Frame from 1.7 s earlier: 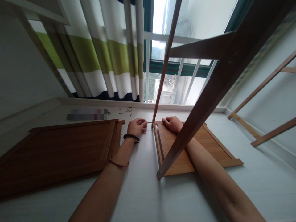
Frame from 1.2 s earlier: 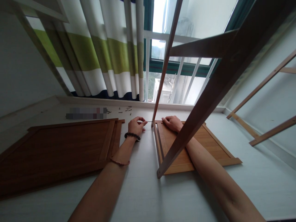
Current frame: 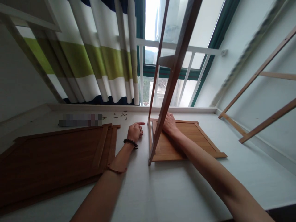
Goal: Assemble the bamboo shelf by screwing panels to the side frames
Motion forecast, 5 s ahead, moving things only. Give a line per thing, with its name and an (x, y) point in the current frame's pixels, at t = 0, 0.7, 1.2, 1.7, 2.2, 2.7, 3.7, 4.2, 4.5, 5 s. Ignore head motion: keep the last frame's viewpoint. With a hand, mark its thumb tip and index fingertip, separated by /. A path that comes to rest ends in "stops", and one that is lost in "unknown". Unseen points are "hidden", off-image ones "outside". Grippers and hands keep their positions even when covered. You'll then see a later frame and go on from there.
bamboo shelf panel: (184, 139) (180, 138) (176, 136) (167, 132) (169, 130) (168, 128) (160, 129) (153, 128) (153, 128) (157, 127)
bamboo ladder side frame: (167, 62) (156, 59) (152, 52) (136, 57) (123, 56) (119, 55) (115, 54) (122, 55) stops
left hand: (141, 125)/(145, 124) (149, 123)/(147, 131) (143, 123)/(144, 127) (138, 131)/(136, 139) (133, 129)/(133, 137) (135, 128)/(133, 138) (126, 127)/(127, 132) (127, 127)/(125, 131) unknown
right hand: (161, 119)/(160, 117) (155, 127)/(158, 120) (175, 130)/(178, 123) (190, 126)/(191, 132) (192, 127)/(191, 132) (192, 128)/(188, 128) (189, 127)/(185, 126) (178, 132)/(177, 127) (179, 131)/(178, 127) (167, 136)/(166, 136)

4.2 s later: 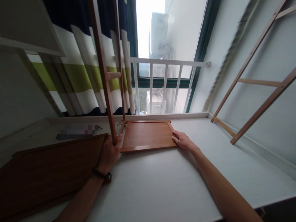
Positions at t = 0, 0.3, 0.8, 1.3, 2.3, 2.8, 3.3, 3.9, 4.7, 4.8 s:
black hex key: hidden hidden (156, 150) (150, 151) (158, 144) (157, 139) (159, 139) (164, 143) (160, 139) (164, 138)
right hand: (173, 138)/(172, 133) (173, 137)/(172, 133) (160, 142)/(159, 142) (152, 156)/(152, 155) (164, 141)/(161, 141) (161, 140)/(158, 140) (161, 140)/(158, 139) (164, 139)/(162, 139) (163, 140)/(160, 140) (169, 136)/(167, 135)

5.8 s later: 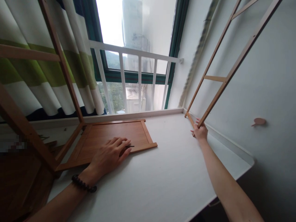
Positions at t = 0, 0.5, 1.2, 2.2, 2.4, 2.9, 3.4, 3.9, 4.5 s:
bamboo ladder side frame: (216, 78) (202, 80) (177, 74) (163, 71) (160, 71) (171, 72) (165, 72) (148, 71) (161, 65)
small metal screw: hidden hidden (124, 138) (153, 130) stops
left hand: (130, 150)/(132, 142) (130, 152)/(130, 142) (124, 140)/(125, 141) (153, 130)/(151, 129) (152, 129)/(151, 129) (153, 129)/(152, 128) (154, 130)/(153, 129) (147, 117)/(146, 114) (172, 85)/(167, 74)
right hand: (195, 124)/(196, 120) (172, 127)/(173, 128) (158, 134)/(158, 136) (157, 130)/(155, 129) (159, 128)/(156, 130) (157, 130)/(156, 129) (155, 131)/(155, 132) (155, 131)/(156, 133) (158, 130)/(157, 131)

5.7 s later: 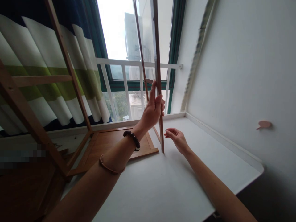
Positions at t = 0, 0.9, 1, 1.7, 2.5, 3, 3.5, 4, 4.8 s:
bamboo ladder side frame: (152, 83) (150, 83) (151, 83) (151, 84) (150, 84) (152, 84) (156, 81) (155, 81) (160, 79)
small metal screw: (165, 134) (164, 147) (165, 146) (164, 146) (163, 148) (162, 148) hidden hidden hidden
left hand: (164, 96)/(159, 82) (161, 106)/(167, 109) (162, 106)/(167, 109) (161, 106)/(165, 111) (160, 106)/(164, 113) (163, 106)/(167, 113) (164, 106)/(168, 112) (164, 111)/(168, 116) (152, 147)/(153, 141)
right hand: (167, 131)/(166, 131) (165, 146)/(164, 146) (165, 146)/(164, 146) (165, 147)/(164, 147) (165, 147)/(165, 147) (162, 148)/(163, 144) (161, 146)/(167, 153) (161, 144)/(164, 150) (161, 143)/(163, 150)

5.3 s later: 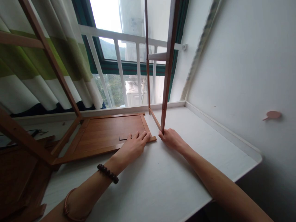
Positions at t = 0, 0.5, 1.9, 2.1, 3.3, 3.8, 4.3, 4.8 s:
bamboo ladder side frame: (158, 57) (162, 58) (164, 58) (165, 57) (178, 63) (145, 56) (151, 56) (162, 57)
left hand: (141, 144)/(151, 135) (142, 139)/(152, 133) (141, 138)/(149, 130) stops
right hand: (160, 131)/(161, 137) (158, 132)/(159, 138) (158, 132)/(159, 140) (158, 132)/(160, 140) (156, 132)/(159, 140) (158, 137)/(158, 139) (159, 140)/(158, 140) (157, 138)/(157, 137)

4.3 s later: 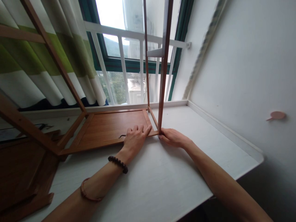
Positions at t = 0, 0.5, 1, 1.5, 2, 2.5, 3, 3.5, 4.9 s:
bamboo ladder side frame: (155, 53) (167, 55) (167, 55) (166, 57) (157, 55) (153, 55) (155, 54) stops
black hex key: (122, 136) (122, 136) (122, 136) (129, 134) (140, 124) (161, 105) (168, 109) (170, 110) (167, 124)
left hand: (144, 133)/(151, 127) (144, 132)/(151, 126) (144, 133)/(149, 127) (128, 133)/(129, 134) (138, 126)/(138, 127) (158, 108)/(159, 110) (163, 111)/(166, 112) (164, 111)/(167, 112) (163, 122)/(162, 118)
right hand: (160, 137)/(160, 137) (159, 135)/(158, 134) (157, 136)/(155, 124) (157, 136)/(155, 125) (156, 136)/(153, 125) (156, 136)/(153, 127) (156, 137)/(154, 125) (173, 116)/(172, 111) (166, 124)/(164, 126)

